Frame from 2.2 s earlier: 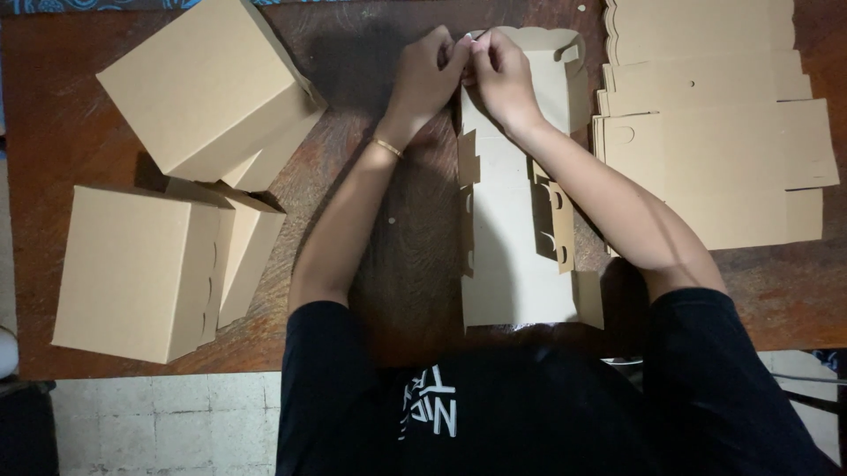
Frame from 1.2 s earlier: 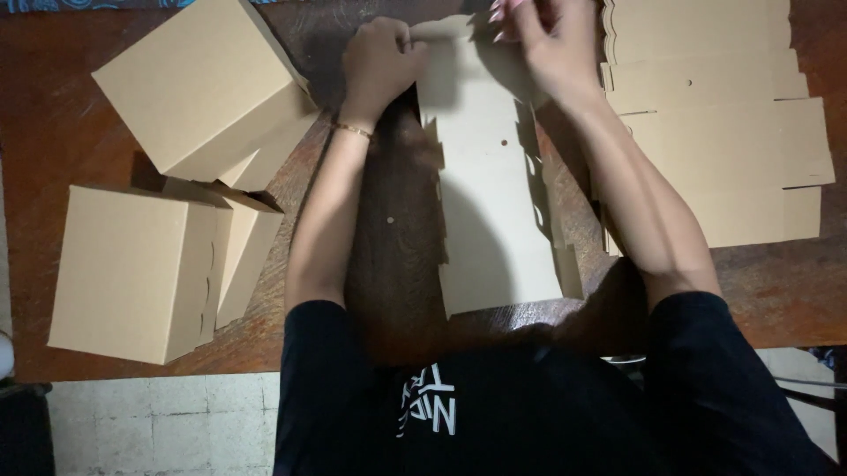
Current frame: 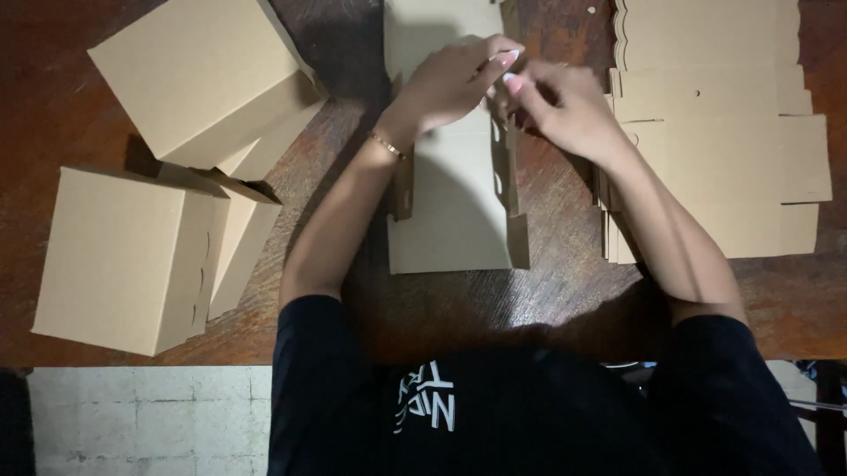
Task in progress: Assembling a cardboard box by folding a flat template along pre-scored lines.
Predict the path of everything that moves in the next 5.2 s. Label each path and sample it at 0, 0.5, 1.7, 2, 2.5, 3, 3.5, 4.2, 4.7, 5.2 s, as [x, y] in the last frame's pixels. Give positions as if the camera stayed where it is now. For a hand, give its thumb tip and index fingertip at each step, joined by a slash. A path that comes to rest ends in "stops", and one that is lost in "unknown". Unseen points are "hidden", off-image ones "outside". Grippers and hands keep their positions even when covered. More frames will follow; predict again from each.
brown cardboard box template with scalloped lid: [453, 132] [447, 130] [455, 101] [455, 101] [452, 99] [453, 104] [451, 98] [451, 97] [459, 91] [478, 91]
left hand: [510, 57]/[515, 58] [471, 86]/[462, 89] [493, 72]/[512, 40] [506, 74]/[513, 36] [510, 81]/[516, 37] [510, 86]/[519, 48] [503, 91]/[513, 54] [509, 98]/[510, 86] [525, 107]/[529, 69] [578, 119]/[537, 52]
right hand: [513, 83]/[520, 108] [509, 118]/[506, 139] [548, 52]/[533, 61] [542, 59]/[533, 64] [541, 67]/[537, 67] [538, 70]/[537, 79] [528, 78]/[532, 85] [526, 87]/[531, 89] [540, 70]/[538, 73] [553, 42]/[560, 70]

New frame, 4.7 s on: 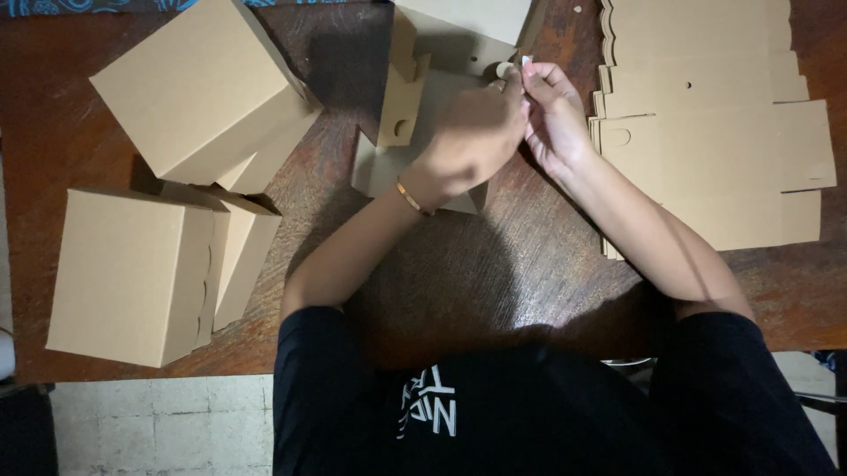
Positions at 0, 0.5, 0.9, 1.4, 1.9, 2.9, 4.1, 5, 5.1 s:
brown cardboard box template with scalloped lid: [447, 95] [466, 94] [467, 88] [496, 81] [532, 84] [568, 104] stops
left hand: [513, 107]/[516, 70] [565, 116]/[523, 53] [562, 112]/[533, 58] [594, 161]/[571, 70] [511, 86]/[454, 43] [532, 124]/[546, 15] [511, 44]/[503, 74] [525, 66]/[522, 89] [527, 65]/[522, 89]
right hand: [527, 70]/[525, 73] [537, 42]/[546, 69] [538, 50]/[540, 77] [551, 54]/[565, 69] [615, 7]/[631, 30] [582, 3]/[587, 58] [536, 47]/[524, 74] [536, 59]/[526, 79] [534, 70]/[538, 82]

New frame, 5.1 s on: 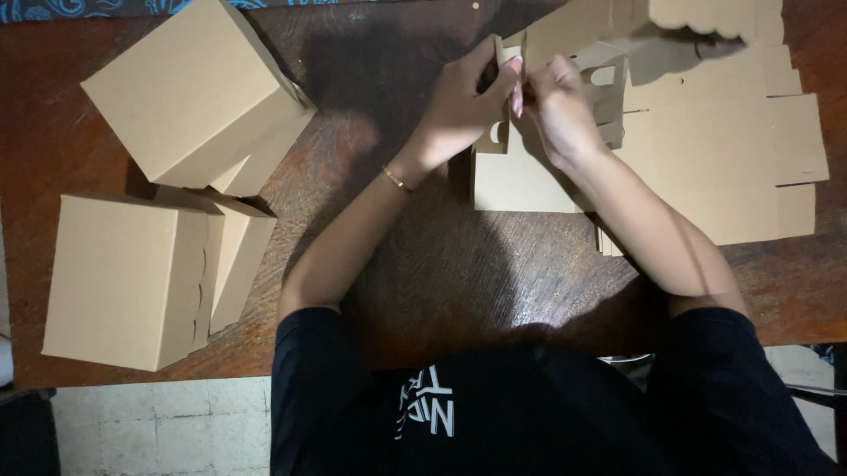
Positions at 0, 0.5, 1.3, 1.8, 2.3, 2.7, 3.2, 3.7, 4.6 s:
brown cardboard box template with scalloped lid: [562, 103] [560, 102] [493, 100] [467, 65] [456, 53] [451, 43] [447, 36] stops
left hand: [519, 63]/[515, 87] [529, 65]/[498, 83] [453, 63]/[442, 75] [464, 19]/outside [518, 132]/[510, 127] [498, 71]/[497, 103] [502, 59]/[484, 90] [503, 59]/[483, 85] [506, 64]/[475, 95]
right hand: [527, 67]/[531, 80] [524, 60]/[536, 70] [508, 75]/[486, 66] [536, 51]/[560, 63] [535, 37]/[537, 58] [531, 36]/[536, 61] [513, 51]/[522, 83] [514, 53]/[522, 87] [515, 63]/[515, 92]

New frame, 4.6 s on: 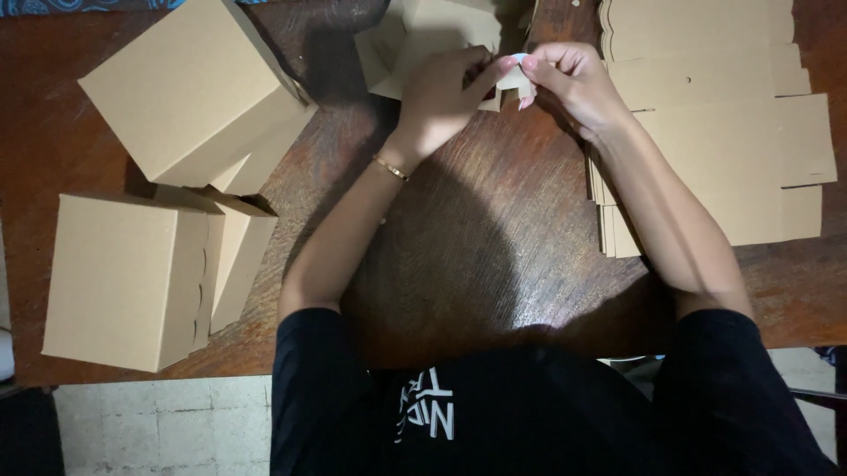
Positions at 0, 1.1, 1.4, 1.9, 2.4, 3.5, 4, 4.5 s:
brown cardboard box template with scalloped lid: [450, 37] [445, 41] [443, 29] [493, 27] [477, 53] [522, 91] [531, 74] [533, 67]
left hand: [512, 61]/[480, 93] [519, 107]/[504, 95] [508, 89]/[508, 71] [439, 127]/[447, 106] [441, 118]/[430, 115] [438, 114]/[429, 139] [458, 129]/[439, 163] [451, 125]/[448, 151]
right hand: [521, 61]/[521, 90] [512, 75]/[522, 91] [519, 90]/[532, 90] [479, 133]/[503, 110] [464, 185]/[481, 188] [461, 164]/[477, 174] [474, 152]/[475, 157] [468, 144]/[474, 155]

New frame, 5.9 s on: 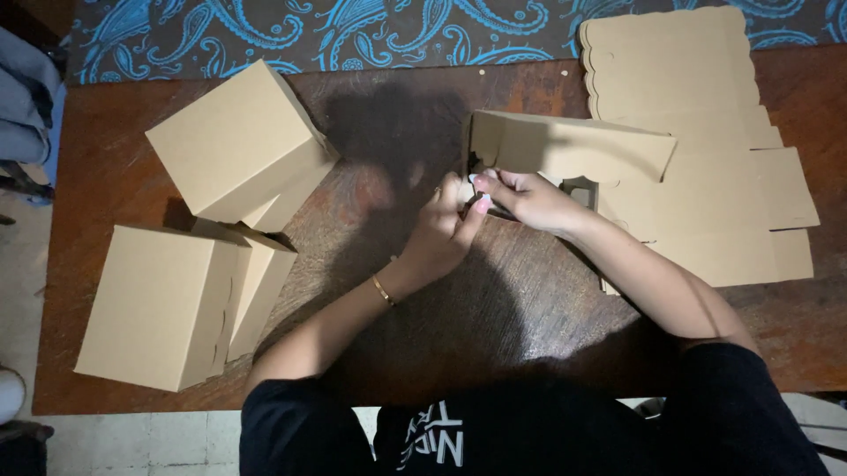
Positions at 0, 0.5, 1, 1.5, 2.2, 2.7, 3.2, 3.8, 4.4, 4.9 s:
brown cardboard box template with scalloped lid: [553, 165] [550, 166] [556, 166] [549, 171] [541, 177] [504, 160] [499, 159] [490, 149] [493, 153] [485, 130]
left hand: [481, 201]/[467, 195] [472, 189]/[453, 182] [484, 212]/[457, 201] [468, 204]/[452, 216] [459, 217]/[441, 226] [454, 202]/[416, 193] [434, 154]/[438, 143] [404, 154]/[418, 112] [444, 211]/[423, 113] [433, 153]/[415, 111]
right hand: [479, 180]/[484, 199] [479, 183]/[473, 197] [478, 219]/[467, 208] [480, 217]/[471, 206] [477, 220]/[470, 200] [536, 209]/[543, 203] [552, 187]/[591, 160] [557, 147]/[538, 97] [552, 201]/[527, 96] [544, 121]/[531, 100]

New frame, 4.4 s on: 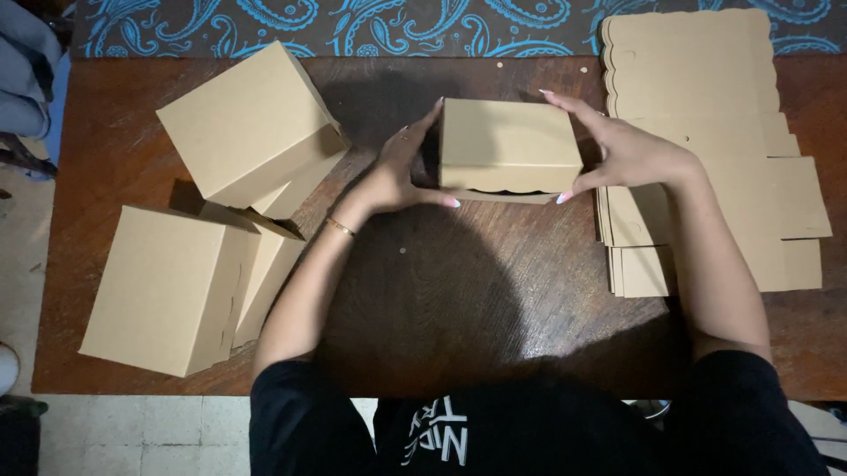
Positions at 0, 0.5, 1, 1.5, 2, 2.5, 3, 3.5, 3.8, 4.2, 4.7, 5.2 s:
brown cardboard box template with scalloped lid: [508, 148] [500, 124] [493, 131] [483, 141] [476, 138] [485, 139] [486, 135] [485, 140] [492, 144] [484, 153] [490, 149] [507, 131]
left hand: [454, 205]/[438, 104] [447, 146]/[429, 101] [457, 148]/[419, 89] [426, 117]/[439, 111] [397, 106]/[405, 123] [414, 132]/[417, 112] [480, 185]/[408, 106] [465, 174]/[417, 108] [464, 176]/[419, 112] [418, 144]/[422, 118] [454, 152]/[430, 122] [492, 191]/[439, 119]
right hand: [566, 200]/[547, 91] [562, 117]/[549, 95] [563, 105]/[525, 106] [518, 152]/[548, 100] [532, 146]/[536, 78] [533, 140]/[538, 107] [553, 143]/[532, 90] [567, 133]/[532, 92] [575, 135]/[540, 100] [559, 133]/[534, 117] [541, 122]/[538, 125] [587, 96]/[547, 88]

